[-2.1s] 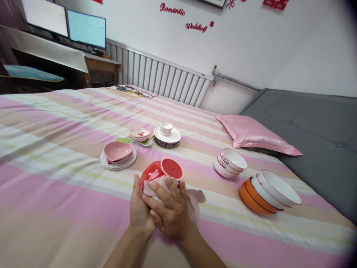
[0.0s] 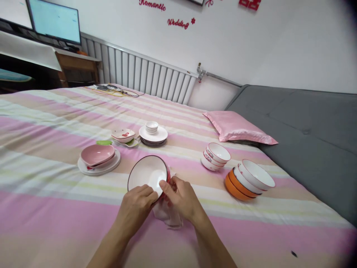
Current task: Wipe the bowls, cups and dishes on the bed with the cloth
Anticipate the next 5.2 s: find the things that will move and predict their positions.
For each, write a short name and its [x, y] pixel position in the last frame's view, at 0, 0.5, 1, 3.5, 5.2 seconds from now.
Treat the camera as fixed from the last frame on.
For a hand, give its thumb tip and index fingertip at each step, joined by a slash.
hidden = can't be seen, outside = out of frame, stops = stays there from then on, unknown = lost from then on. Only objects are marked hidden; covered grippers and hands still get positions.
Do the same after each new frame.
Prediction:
red bowl with white inside: [149, 178] [163, 165] [218, 139] [221, 150] [222, 152]
pale pink cloth: [167, 211] [166, 199] stops
left hand: [157, 195]/[154, 205] [150, 183]/[140, 164] [144, 178]/[137, 168] [140, 181]/[135, 173] [140, 190]/[140, 182]
right hand: [161, 183]/[166, 192] [176, 175]/[168, 186] [220, 146]/[212, 150] [222, 151]/[215, 157] [150, 126]/[150, 128]

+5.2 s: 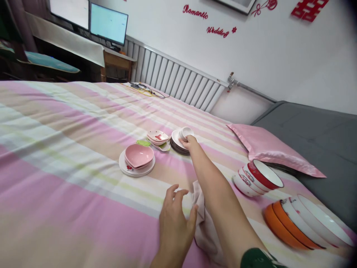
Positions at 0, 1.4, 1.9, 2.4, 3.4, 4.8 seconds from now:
pale pink cloth: [202, 220] [202, 224] [211, 229] [213, 232] [219, 238] [221, 243]
small white dish: [186, 132] [204, 202] [211, 210] [253, 231] [287, 236] hidden
left hand: [191, 205]/[189, 194] [174, 193]/[171, 189] [176, 188]/[175, 186] [195, 195]/[191, 193] [219, 210]/[209, 186] [222, 212]/[226, 202]
right hand: [187, 130]/[186, 131] [204, 200]/[202, 182] [214, 193]/[211, 193] unknown

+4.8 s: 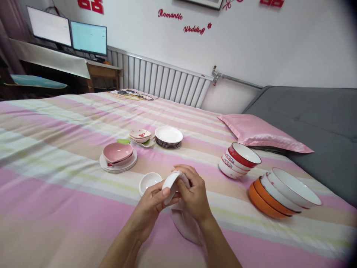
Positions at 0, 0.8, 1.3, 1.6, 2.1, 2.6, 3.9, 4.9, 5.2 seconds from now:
pale pink cloth: [184, 218] [183, 216] [185, 216] [184, 215] [187, 207] [184, 211] [183, 200] [186, 215] [189, 208]
small white dish: [172, 185] [172, 182] [172, 181] [169, 184] [158, 175] [170, 187] [173, 187] [170, 186] [163, 176]
left hand: [170, 187]/[179, 180] [171, 186]/[178, 178] [168, 182]/[178, 178] [172, 188]/[179, 178] [152, 172]/[163, 167] [165, 177]/[173, 177] [167, 178]/[178, 176] [162, 176]/[172, 175] [166, 178]/[165, 171]
right hand: [178, 177]/[173, 172] [181, 177]/[173, 173] [183, 177]/[174, 173] [179, 179]/[171, 176] [184, 172]/[188, 159] [175, 186]/[167, 178] [182, 177]/[184, 175] [177, 185]/[171, 177] [180, 190]/[178, 185]

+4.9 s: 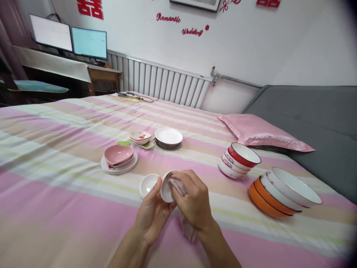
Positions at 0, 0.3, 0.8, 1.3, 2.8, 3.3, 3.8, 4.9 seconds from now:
pale pink cloth: [186, 214] [188, 208] [191, 211] [185, 210] [181, 211] [187, 215] [182, 208] [179, 213]
small white dish: [170, 187] [162, 177] [174, 188] [178, 178] [171, 176] [174, 189] [167, 180] [169, 189]
left hand: [162, 177]/[171, 176] [165, 179]/[164, 172] [183, 199]/[171, 174] [182, 192]/[172, 178] [175, 193]/[174, 185] [182, 200]/[180, 190] [175, 191]/[170, 179] [175, 197]/[172, 195]
right hand: [177, 185]/[170, 178] [180, 190]/[177, 185] [182, 175]/[180, 170] [192, 166]/[190, 163] [187, 168]/[182, 170] [179, 181]/[177, 177] [181, 174]/[175, 168] [174, 189]/[169, 179]

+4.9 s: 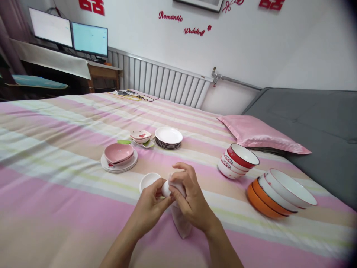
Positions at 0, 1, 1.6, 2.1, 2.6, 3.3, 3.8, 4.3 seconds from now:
pale pink cloth: [180, 212] [175, 210] [177, 210] [178, 211] [179, 211] [182, 219] [187, 224] [185, 208]
small white dish: [169, 188] [159, 173] [174, 182] [169, 178] [170, 179] [174, 178] [166, 177] [174, 183]
left hand: [176, 196]/[172, 195] [157, 173]/[160, 168] [170, 183]/[174, 193] [162, 178]/[171, 175] [163, 179]/[173, 178] [172, 192]/[180, 189] [169, 190]/[158, 160] [178, 199]/[172, 170]
right hand: [175, 188]/[170, 179] [170, 185]/[166, 175] [177, 178]/[173, 171] [178, 179]/[175, 174] [180, 179]/[176, 176] [180, 178]/[178, 182] [185, 177]/[181, 184] [182, 179]/[185, 175]

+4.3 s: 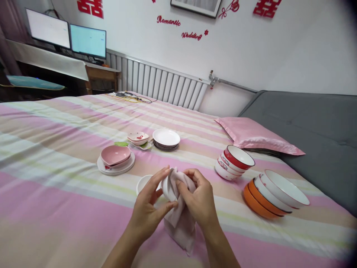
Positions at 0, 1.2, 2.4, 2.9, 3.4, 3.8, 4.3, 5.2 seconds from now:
pale pink cloth: [181, 210] [189, 209] [186, 208] [198, 198] [199, 198] [191, 204] [169, 210] [178, 210]
small white dish: [170, 185] [169, 189] [180, 171] [212, 171] stops
small white dish: [145, 185] [145, 185] [145, 185] [145, 185] [145, 185] [145, 185] [151, 187] [155, 175]
left hand: [175, 201]/[169, 172] [165, 194]/[167, 170] [169, 186]/[158, 165] [153, 175]/[146, 173] [149, 177]/[142, 174] [137, 180]/[137, 180] [140, 184]/[143, 185] [144, 172]/[154, 169]
right hand: [179, 182]/[181, 177] [190, 186]/[177, 184] [183, 176]/[180, 183] [211, 174]/[210, 176] [213, 172]/[208, 178] [182, 174]/[182, 186] [158, 191]/[160, 201] [170, 180]/[170, 192]

